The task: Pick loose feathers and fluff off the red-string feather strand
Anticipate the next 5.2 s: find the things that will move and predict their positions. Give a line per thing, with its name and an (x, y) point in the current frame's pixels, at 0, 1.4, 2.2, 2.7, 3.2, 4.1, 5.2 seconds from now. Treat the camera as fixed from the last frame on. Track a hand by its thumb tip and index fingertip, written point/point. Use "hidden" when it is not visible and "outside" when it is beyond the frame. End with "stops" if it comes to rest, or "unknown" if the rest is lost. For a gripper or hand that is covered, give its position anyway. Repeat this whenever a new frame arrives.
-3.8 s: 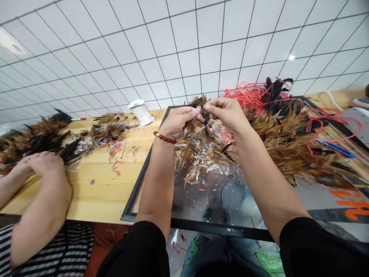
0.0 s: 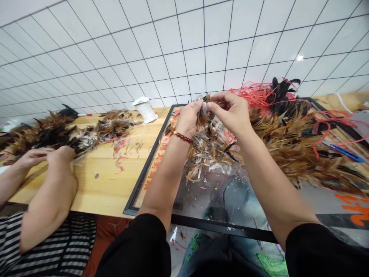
small bunch of brown feathers: (202, 114) (207, 118) (205, 117) (170, 109) (160, 108) (151, 106) (162, 108)
left hand: (206, 96)/(205, 104) (218, 101)/(212, 113) (217, 102)/(212, 114) (167, 84)/(169, 94) (151, 88)/(154, 94) (138, 84)/(143, 91) (153, 84)/(157, 91)
right hand: (206, 105)/(207, 103) (215, 107)/(205, 101) (212, 104)/(206, 104) (205, 128)/(203, 129) (203, 136)/(204, 138) (187, 149)/(179, 150) (209, 137)/(209, 138)

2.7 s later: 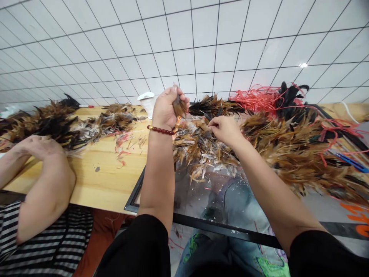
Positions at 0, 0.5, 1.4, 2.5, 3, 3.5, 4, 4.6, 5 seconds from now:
small bunch of brown feathers: (179, 105) (169, 104) (161, 101) (171, 104) (173, 105) (173, 104) (198, 114) (211, 113) (212, 116)
left hand: (179, 80)/(180, 90) (161, 83)/(165, 89) (150, 77)/(155, 84) (165, 78)/(168, 86) (169, 82)/(171, 91) (167, 81)/(170, 90) (201, 88)/(201, 99) (215, 92)/(219, 99) (220, 96)/(217, 103)
right hand: (211, 127)/(209, 129) (208, 136)/(209, 138) (191, 148)/(183, 149) (215, 137)/(214, 138) (207, 134)/(207, 136) (196, 151)/(199, 150) (206, 108)/(214, 115) (211, 105)/(218, 114) (214, 106)/(214, 107)

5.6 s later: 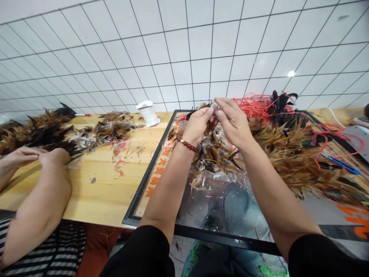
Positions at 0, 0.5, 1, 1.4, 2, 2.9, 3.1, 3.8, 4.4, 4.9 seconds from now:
small bunch of brown feathers: (211, 119) (211, 120) (213, 127) (214, 131) (210, 131) (167, 124) (169, 131) (208, 132) (214, 140) (209, 128)
left hand: (219, 103)/(213, 116) (219, 107)/(213, 119) (224, 112)/(219, 123) (227, 118)/(224, 125) (221, 114)/(216, 123) (163, 105)/(167, 111) (168, 110)/(169, 117) (218, 117)/(214, 125) (227, 130)/(225, 137) (210, 117)/(213, 122)
right hand: (216, 112)/(210, 98) (216, 112)/(213, 102) (216, 114)/(215, 109) (219, 114)/(222, 119) (212, 114)/(215, 119) (207, 184)/(205, 183) (204, 165)/(206, 165) (228, 106)/(232, 108) (218, 117)/(220, 119) (215, 121)/(215, 125)

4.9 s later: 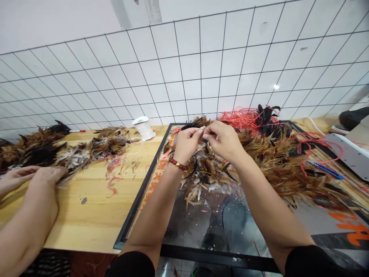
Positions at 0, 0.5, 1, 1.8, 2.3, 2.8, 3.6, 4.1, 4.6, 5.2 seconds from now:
small bunch of brown feathers: (201, 142) (203, 142) (199, 139) (200, 139) (208, 153) (203, 144) (199, 138) stops
left hand: (202, 131)/(205, 136) (208, 130)/(210, 133) (202, 124)/(201, 126) (206, 126)/(204, 132) (216, 145)/(217, 150) (207, 135)/(210, 138) (202, 124)/(203, 127) (201, 122)/(202, 127) (207, 122)/(206, 128) (203, 122)/(201, 125)
right hand: (207, 135)/(206, 138) (211, 131)/(214, 133) (209, 131)/(209, 134) (211, 132)/(211, 135) (218, 133)/(213, 136) (214, 138)/(208, 141) (203, 129)/(208, 133) (200, 129)/(205, 134) unknown

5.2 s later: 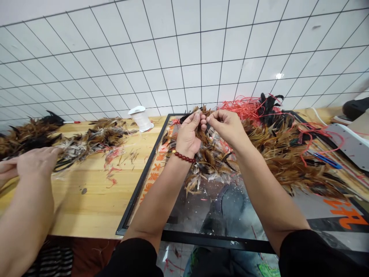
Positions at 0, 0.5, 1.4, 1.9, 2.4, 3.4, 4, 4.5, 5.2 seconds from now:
small bunch of brown feathers: (200, 129) (200, 130) (206, 135) (207, 138) (201, 131) hidden (199, 131) (199, 137) (199, 142)
left hand: (203, 110)/(201, 114) (205, 113)/(202, 114) (218, 124)/(213, 123) (219, 121)/(215, 126) (203, 111)/(202, 115) unknown
right hand: (206, 118)/(210, 122) (211, 117)/(210, 121) (214, 122)/(209, 125) (218, 113)/(212, 115) (199, 126)/(204, 129) (207, 114)/(209, 117) (208, 118)/(206, 122) (209, 121)/(204, 123) (203, 142)/(205, 142)

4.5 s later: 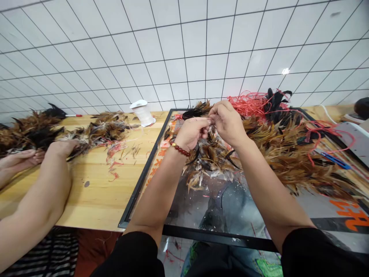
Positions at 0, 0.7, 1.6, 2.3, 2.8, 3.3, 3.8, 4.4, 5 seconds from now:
small bunch of brown feathers: (203, 132) (202, 138) (205, 138) (209, 129) (209, 136) (208, 135) (208, 134) (210, 136) (192, 123)
left hand: (214, 122)/(210, 125) (205, 124)/(207, 123) (211, 123)/(211, 129) (212, 117)/(213, 125) (219, 117)/(218, 125) (216, 116)/(213, 123) (215, 113)/(213, 122) (220, 115)/(216, 123) (188, 100)/(190, 109)
right hand: (214, 116)/(209, 118) (206, 138)/(209, 138) (214, 113)/(216, 115) (212, 117)/(213, 113) (211, 116)/(215, 119) (210, 114)/(207, 112) (207, 116)/(209, 121) (213, 112)/(218, 116) (215, 154)/(209, 159)

